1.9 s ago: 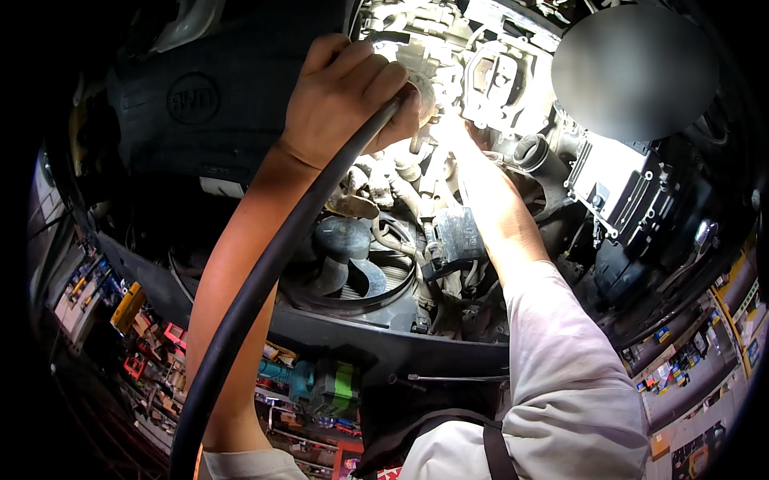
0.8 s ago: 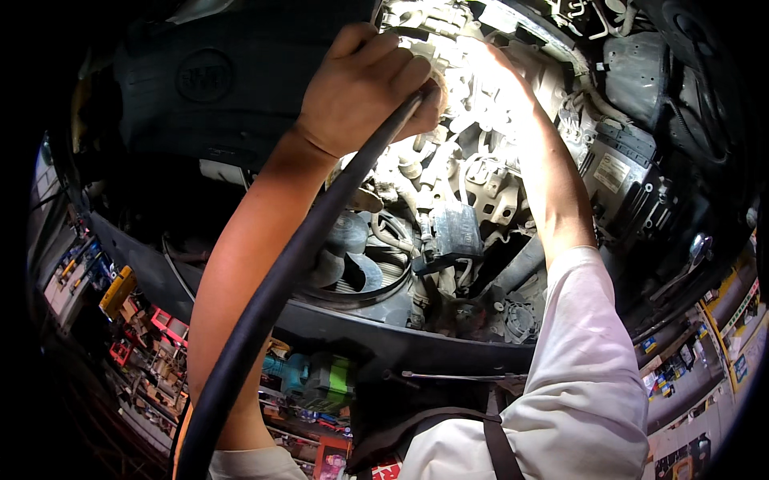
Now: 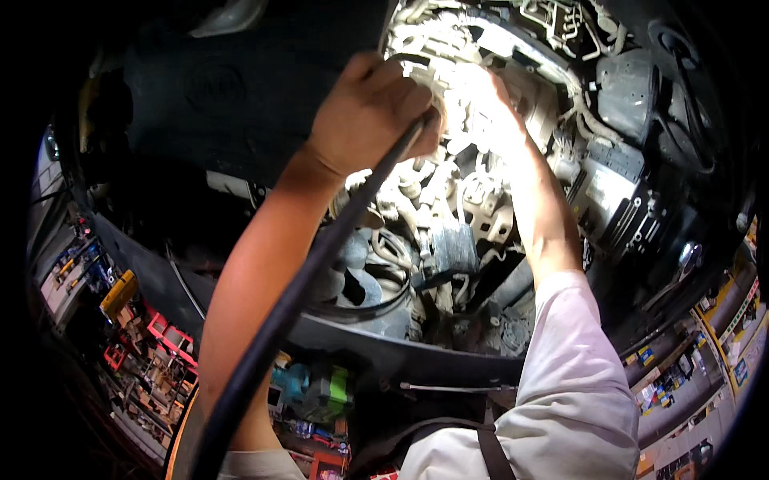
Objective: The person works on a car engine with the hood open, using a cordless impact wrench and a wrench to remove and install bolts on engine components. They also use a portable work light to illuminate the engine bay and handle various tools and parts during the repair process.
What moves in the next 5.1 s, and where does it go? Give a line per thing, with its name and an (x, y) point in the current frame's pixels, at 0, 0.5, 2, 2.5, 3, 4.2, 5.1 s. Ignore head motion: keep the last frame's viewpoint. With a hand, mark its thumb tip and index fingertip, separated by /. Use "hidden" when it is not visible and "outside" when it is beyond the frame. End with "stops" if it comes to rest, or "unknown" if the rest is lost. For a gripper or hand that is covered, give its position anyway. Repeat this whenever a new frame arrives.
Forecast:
corded work light: (423, 110) (418, 95) (465, 111) (452, 110) outside hidden outside
left hand: (429, 115)/(418, 110) (435, 124)/(418, 114) (436, 117)/(424, 105) (432, 106)/(429, 82) outside (268, 325)/(261, 290) (240, 357)/(226, 348)
right hand: (483, 82)/(460, 71) (475, 79)/(466, 80) (464, 77)/(458, 72) (346, 212)/(337, 168) (263, 184)/(276, 63) (477, 382)/(482, 373) (493, 380)/(501, 376)

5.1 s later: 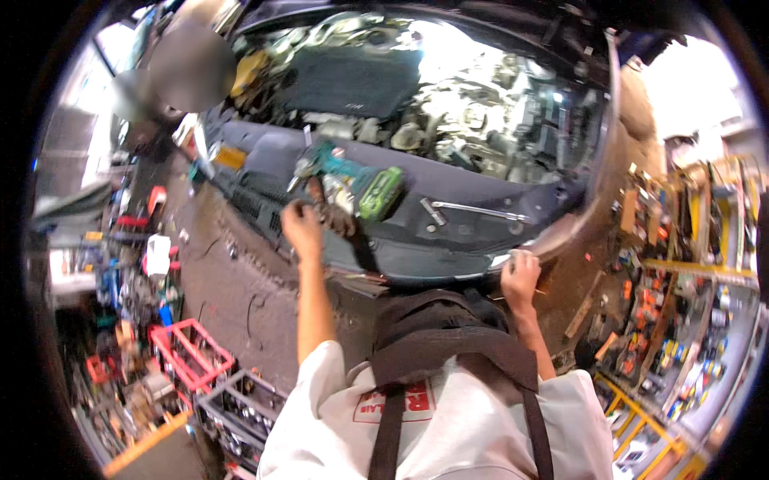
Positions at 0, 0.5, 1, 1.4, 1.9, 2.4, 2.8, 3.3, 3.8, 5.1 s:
long chrome socket extension bar: (478, 210) (478, 210) (478, 210) (478, 210) (480, 240) (480, 296) (484, 287) (498, 134) (462, 118) (462, 122)
left hand: (307, 208)/(298, 201) (293, 177)/(288, 178) (293, 177)/(286, 185) (295, 198)/(289, 205) (445, 241)/(428, 232) (453, 306)/(436, 287) (457, 290)/(441, 275) (433, 118)/(424, 116) (456, 143)/(453, 148) (463, 180)/(464, 181)
right hand: (508, 262)/(511, 251) (508, 270)/(511, 264) (507, 259)/(509, 251) (501, 225)/(500, 214) (517, 261)/(519, 250) (520, 313)/(526, 304) (518, 303)/(522, 293) (547, 130)/(540, 137) (472, 95)/(480, 90) (456, 91)/(460, 93)

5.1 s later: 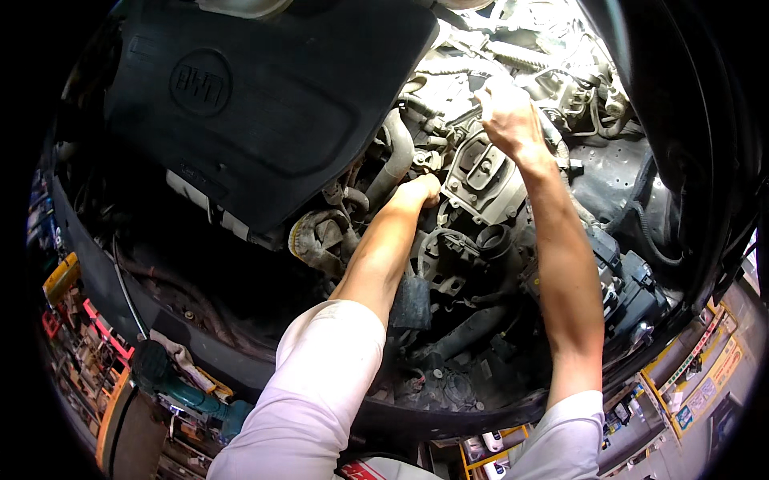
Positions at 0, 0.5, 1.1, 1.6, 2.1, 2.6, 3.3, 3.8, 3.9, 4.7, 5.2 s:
long chrome socket extension bar: (463, 126) (462, 123) (449, 89) (470, 104) (476, 104) (479, 110) hidden hidden hidden hidden hidden
ratchet wrench with dark grip: (631, 342) (631, 342) (631, 342) (612, 349) (498, 215) (504, 188) (483, 180) (510, 157) (503, 161) (493, 158) (474, 151)
left hand: (427, 201)/(428, 196) (421, 197)/(417, 193) (458, 104)/(463, 85) (487, 111)/(476, 100) (483, 110)/(481, 97) (482, 111)/(485, 105) (474, 146)/(492, 186) (525, 163)/(529, 190) (522, 181)/(508, 198) (285, 56)/(273, 63) (298, 53)/(285, 68)
right hand: (484, 95)/(490, 100) (480, 94)/(480, 102) (486, 134)/(496, 118) (606, 348)/(624, 343) (562, 142)/(524, 144) (521, 98)/(501, 120) (485, 90)/(486, 96) (482, 89)/(482, 87) (480, 94)/(484, 98) (504, 91)/(483, 85) (487, 97)/(490, 93)

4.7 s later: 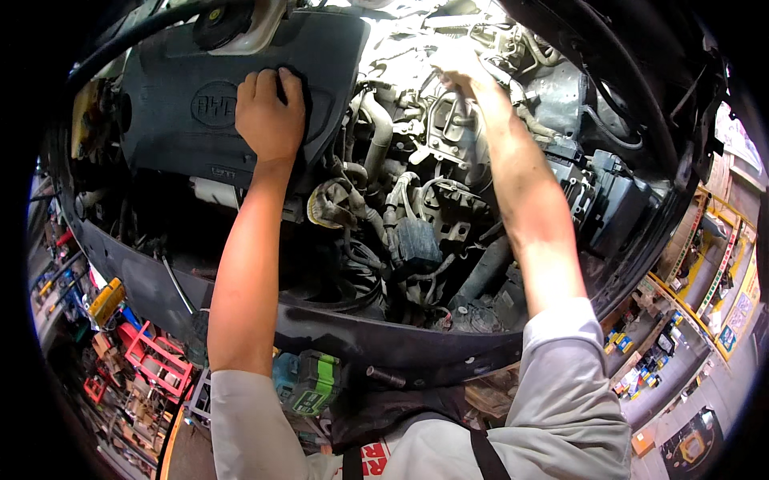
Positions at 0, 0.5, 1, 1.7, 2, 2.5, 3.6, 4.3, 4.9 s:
ratchet wrench with dark grip: (460, 108) (446, 108) (434, 108) (444, 126) (446, 128) (452, 121) (461, 146) stops
left hand: (286, 69)/(278, 76) (295, 65)/(287, 77) stops
right hand: (456, 56)/(440, 56) (449, 65)/(450, 61) (450, 44)/(446, 46) (467, 52)/(458, 60) (468, 50)/(462, 59) (483, 46)/(476, 54) (450, 37)/(473, 38) (444, 52)/(439, 53) (450, 53)/(450, 49)

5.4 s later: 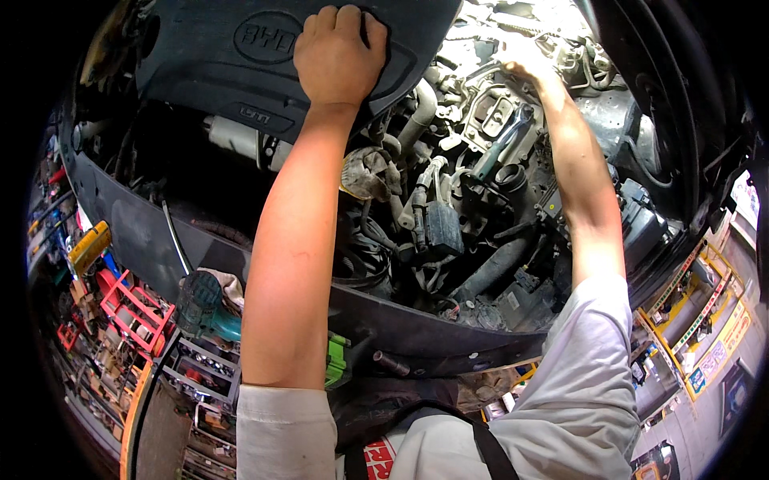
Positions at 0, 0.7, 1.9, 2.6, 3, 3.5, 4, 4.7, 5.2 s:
long chrome socket extension bar: hidden hidden hidden hidden hidden hidden hidden (502, 69) (441, 68)
left hand: (372, 17)/(356, 22) (374, 13)/(363, 18) (370, 14)/(356, 24) (374, 13)/(362, 22) (368, 15)/(356, 24) (365, 15)/(353, 24) (365, 15)/(354, 24) (356, 20)/(347, 30) (359, 19)/(349, 25)
right hand: (493, 51)/(487, 42) (498, 53)/(497, 51) (498, 55)/(501, 53) (501, 57)/(502, 48) (496, 52)/(496, 46) (496, 59)/(498, 55) (464, 65)/(465, 65) (450, 68)/(453, 68) (461, 63)/(463, 65)

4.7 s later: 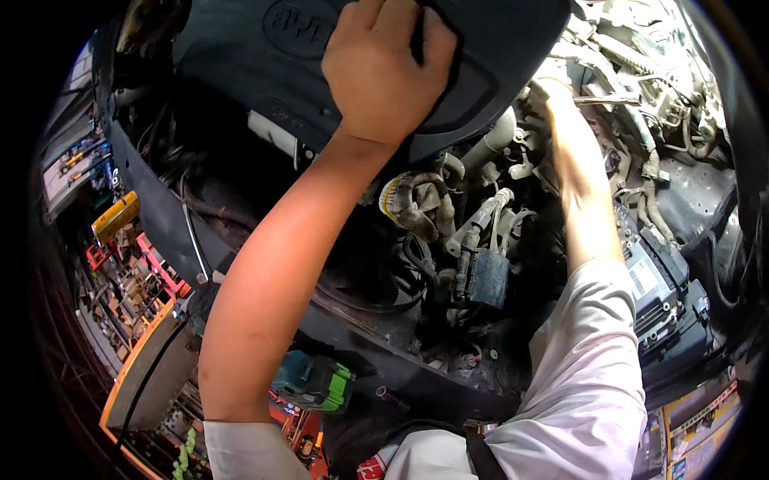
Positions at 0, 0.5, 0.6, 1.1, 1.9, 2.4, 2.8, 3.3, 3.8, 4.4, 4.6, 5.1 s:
long chrome socket extension bar: (601, 101) (534, 82) (533, 81) (561, 364) (556, 322) (496, 55) (492, 48) (498, 48) (509, 50) (502, 52) (505, 53) (493, 45)
small metal bolt: hidden hidden hidden hidden (663, 373) (675, 374) (681, 360) (682, 336) hidden hidden hidden hidden
left hand: (427, 10)/(413, 22) (433, 9)/(417, 16) (437, 11)/(418, 14) (441, 14)/(423, 17) (513, 344)/(485, 325) (471, 83)/(441, 57) (474, 82)/(443, 55) (478, 80)/(441, 59) (476, 85)/(441, 67) (482, 84)/(443, 65) (484, 83)/(447, 61) (471, 78)/(438, 58)
right hand: (543, 85)/(547, 85) (557, 82)/(559, 85) (561, 84)/(561, 87) (696, 276)/(678, 269) (659, 379)/(658, 368) (660, 381)/(661, 368) (687, 373)/(688, 354) (707, 351)/(709, 326) unknown

